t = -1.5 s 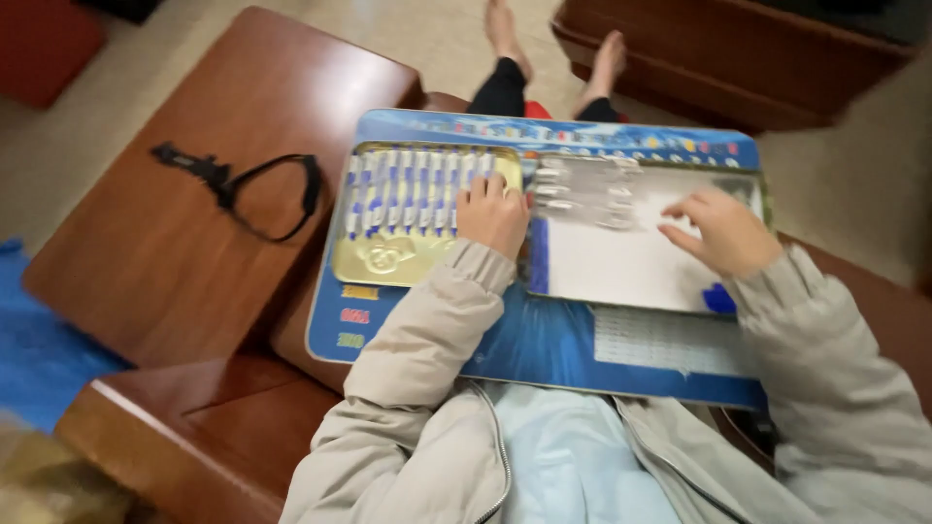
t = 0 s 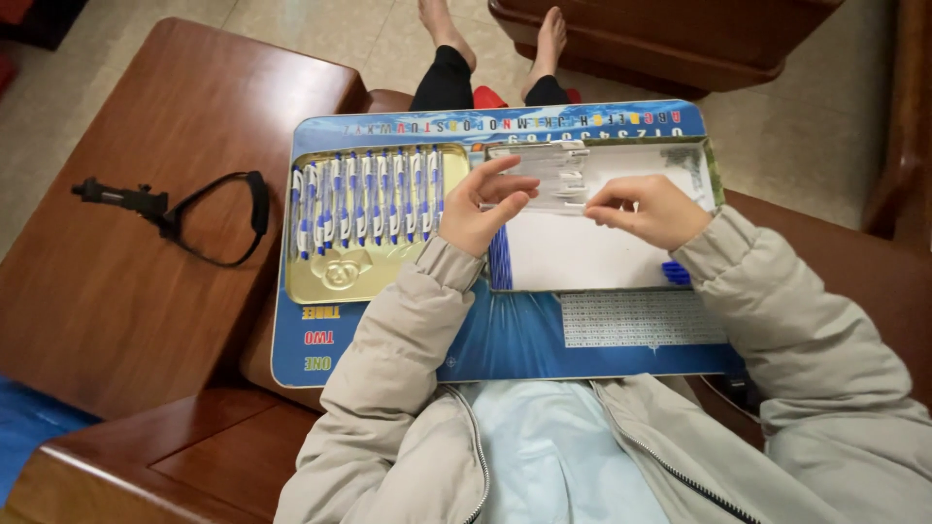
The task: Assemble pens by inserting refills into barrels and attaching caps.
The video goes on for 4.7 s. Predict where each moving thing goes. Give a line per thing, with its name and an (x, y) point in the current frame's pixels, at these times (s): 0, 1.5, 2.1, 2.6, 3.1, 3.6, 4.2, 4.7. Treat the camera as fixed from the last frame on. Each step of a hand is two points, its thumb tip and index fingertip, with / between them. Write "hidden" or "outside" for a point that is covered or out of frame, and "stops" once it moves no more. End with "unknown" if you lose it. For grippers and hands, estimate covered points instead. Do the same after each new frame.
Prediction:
clear pen barrel with white clip: (548, 208) (511, 198) (533, 230) (538, 228) (533, 220) (516, 211) (502, 195) (497, 202)
left hand: (528, 196)/(516, 153) (522, 200)/(531, 184) (553, 228)/(561, 219) (559, 231)/(564, 221) (552, 226)/(554, 214) (527, 213)/(534, 192) (513, 196)/(515, 177) (515, 197)/(517, 180)
right hand: (592, 215)/(588, 212) (631, 204)/(631, 197) (569, 228)/(563, 217) (573, 237)/(555, 199) (667, 275)/(668, 264) (667, 267)/(666, 258) (549, 268)/(524, 246) (550, 259)/(520, 245)

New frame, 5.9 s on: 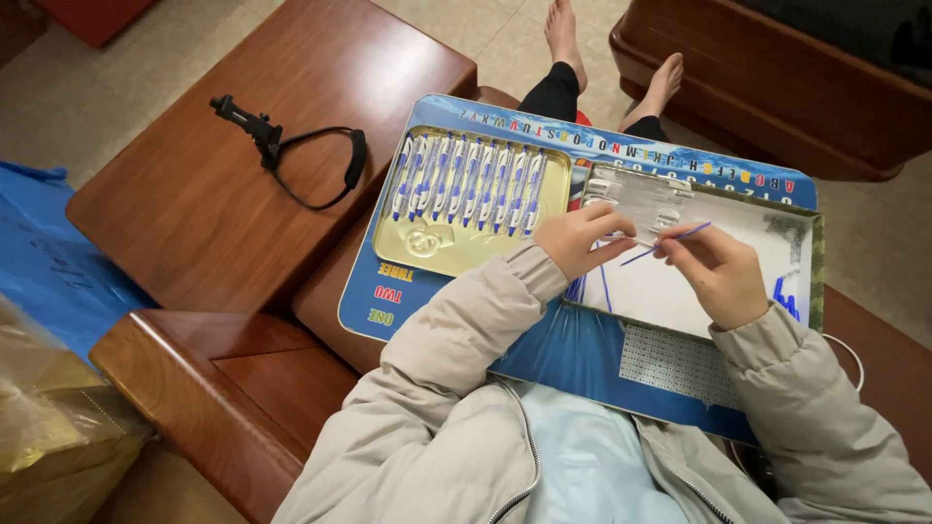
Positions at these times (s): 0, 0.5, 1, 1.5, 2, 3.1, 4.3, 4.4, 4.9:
clear pen barrel with white clip: (604, 239) (608, 241) (606, 237) (608, 237) (606, 236) (608, 233) (613, 241) (615, 246) (616, 259)
thin blue ink refill: (666, 243) (688, 228) (695, 227) (692, 229) hidden hidden hidden hidden hidden
blue pen end cap: hidden hidden hidden hidden hidden hidden (733, 261) (709, 256) (669, 261)
left hand: (634, 241)/(628, 235) (636, 242)/(633, 237) (635, 236)/(631, 232) (637, 240)/(634, 233) (630, 242)/(634, 225) (630, 237)/(636, 222) (634, 248)/(638, 235) (636, 255)/(642, 242) (645, 264)/(651, 255)
right hand: (667, 245)/(660, 237) (702, 225)/(695, 223) (708, 222)/(703, 222) (697, 224)/(695, 224) (733, 281)/(741, 282) (821, 255)/(821, 253) (718, 268)/(714, 254) (695, 261)/(688, 248) (657, 264)/(653, 254)

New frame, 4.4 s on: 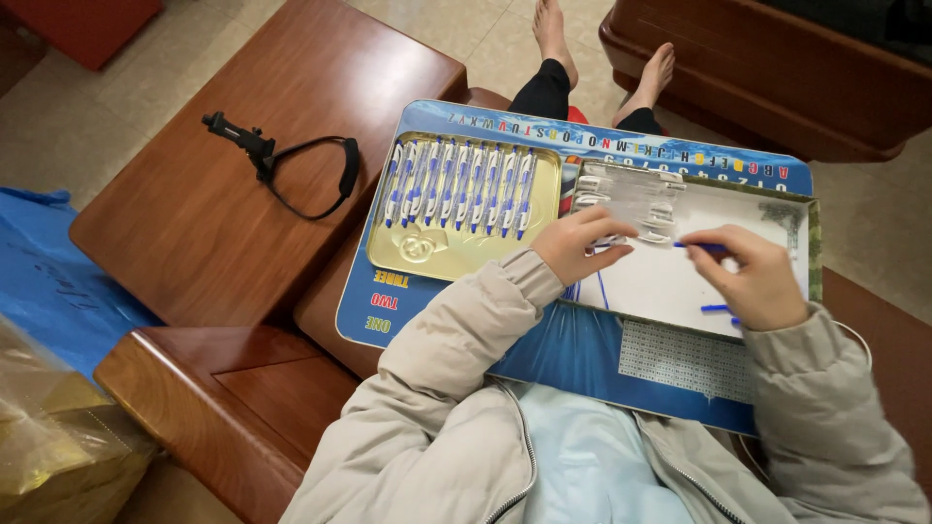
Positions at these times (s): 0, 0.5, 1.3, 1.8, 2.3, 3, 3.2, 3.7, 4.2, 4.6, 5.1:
clear pen barrel with white clip: (607, 242) (608, 255) (607, 244) (610, 255) (611, 257) (604, 248) (605, 249) (606, 252) (600, 242) (594, 251) (494, 202)
blue pen end cap: (702, 247) (661, 255) (661, 249) (671, 253) (667, 255) (652, 246) (652, 247) (643, 250) (634, 236) hidden hidden
left hand: (629, 250)/(635, 236) (638, 259)/(643, 249) (638, 245)/(645, 235) (642, 259)/(647, 250) (642, 258)/(647, 249) (633, 252)/(640, 241) (634, 253)/(641, 242) (640, 255)/(643, 242) (639, 242)/(638, 230) (624, 245)/(598, 259) (444, 143)/(473, 174)
right hand: (688, 253)/(680, 240) (650, 258)/(645, 248) (655, 261)/(666, 220) (651, 251)/(658, 239) (646, 255)/(654, 245) (671, 250)/(667, 237) (668, 252)/(665, 239) (646, 255)/(642, 242) (646, 265)/(643, 216) (652, 257)/(643, 218) (653, 255)/(638, 226)

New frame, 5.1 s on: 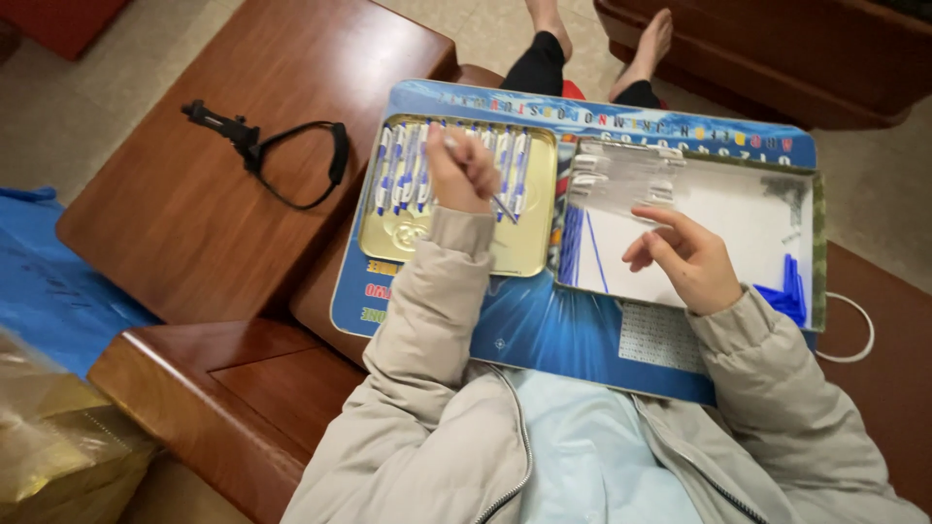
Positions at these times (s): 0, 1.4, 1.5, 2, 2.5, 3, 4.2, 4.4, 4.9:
clear pen barrel with white clip: (484, 186) (538, 159) (540, 156) (539, 156) (541, 160) (527, 152) (523, 174) stops
clear pen barrel with white clip: hidden hidden hidden hidden (614, 201) (614, 201) (617, 207) (598, 191) (622, 196)
left hand: (428, 126)/(460, 157) (545, 164)/(546, 141) (536, 175)/(545, 144) (539, 169)/(542, 166) (541, 174)/(543, 184) (536, 169)/(532, 164) (625, 212)/(630, 193) (603, 198)/(616, 184) (609, 202)/(623, 188)
right hand: (649, 236)/(634, 206) (645, 238)/(643, 189) (642, 240)/(636, 195) (639, 239)/(621, 219) (634, 240)/(617, 226) (639, 230)/(635, 210) (661, 215)/(651, 199) (780, 146)/(775, 143) (790, 210)/(791, 206)

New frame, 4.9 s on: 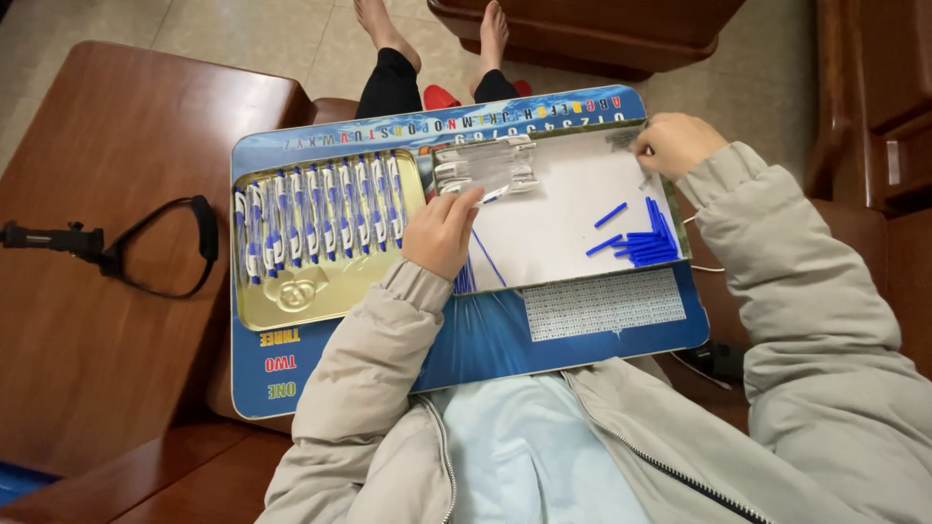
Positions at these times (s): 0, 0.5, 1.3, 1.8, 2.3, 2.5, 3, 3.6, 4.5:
clear pen barrel with white clip: (484, 198) (483, 197) (470, 189) (472, 190) (484, 212) (490, 210) (474, 210) (475, 210) (448, 188)
left hand: (476, 206)/(484, 188) (474, 207)/(480, 190) (466, 200)/(473, 184) (468, 201)/(472, 185) (489, 213)/(496, 203) (484, 222)/(503, 206) (470, 218)/(495, 199) (464, 221)/(497, 200) (449, 197)/(462, 170)
right hand: (640, 160)/(640, 156) (649, 189)/(648, 180) (653, 178)/(649, 173) (653, 179)/(653, 182) (577, 183)/(572, 176) (520, 204)/(515, 195) (514, 195)/(509, 191) (520, 184)/(516, 183) (472, 249)/(492, 238)

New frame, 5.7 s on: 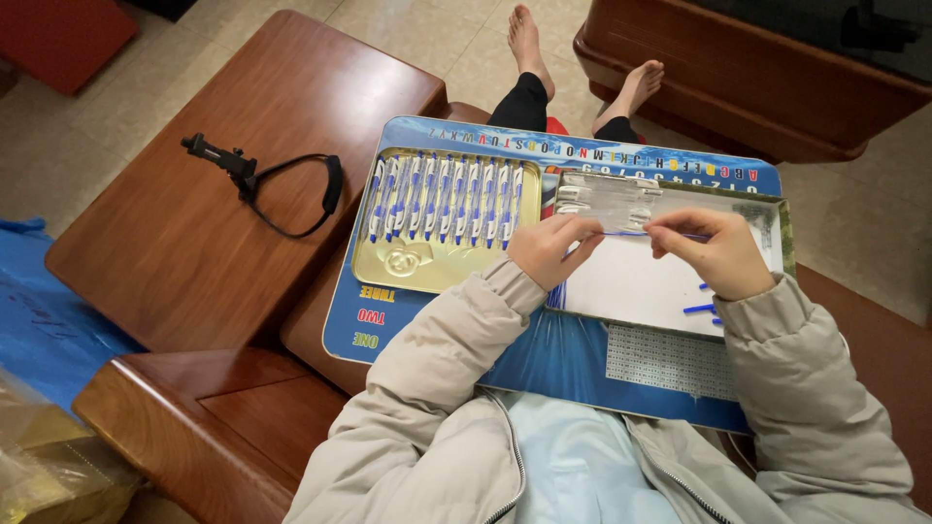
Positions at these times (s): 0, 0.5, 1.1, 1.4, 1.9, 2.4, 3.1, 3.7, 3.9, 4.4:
clear pen barrel with white clip: (584, 237) (584, 230) (582, 237) (583, 240) (584, 247) (583, 248) (580, 244) (547, 221) (479, 196) (503, 223)
thin blue ink refill: (629, 234) (603, 225) hidden hidden hidden hidden hidden hidden hidden hidden
blue pen end cap: hidden hidden (713, 286) (681, 249) (627, 238) (623, 244) (623, 238) hidden hidden hidden
left hand: (599, 235)/(598, 233) (597, 235)/(594, 221) (597, 238)/(595, 228) (603, 242)/(599, 231) (612, 247)/(614, 239) (614, 246)/(618, 234) (609, 244)/(610, 234) (566, 202)/(570, 198) (443, 155)/(479, 180) (488, 164)/(497, 193)
right hand: (651, 231)/(646, 233) (653, 250)/(634, 216) (708, 292)/(710, 290) (679, 262)/(671, 228) (638, 237)/(650, 221) (624, 250)/(634, 236) (632, 242)/(640, 225) (637, 242)/(629, 220) (636, 243)/(624, 229) (625, 250)/(612, 239)

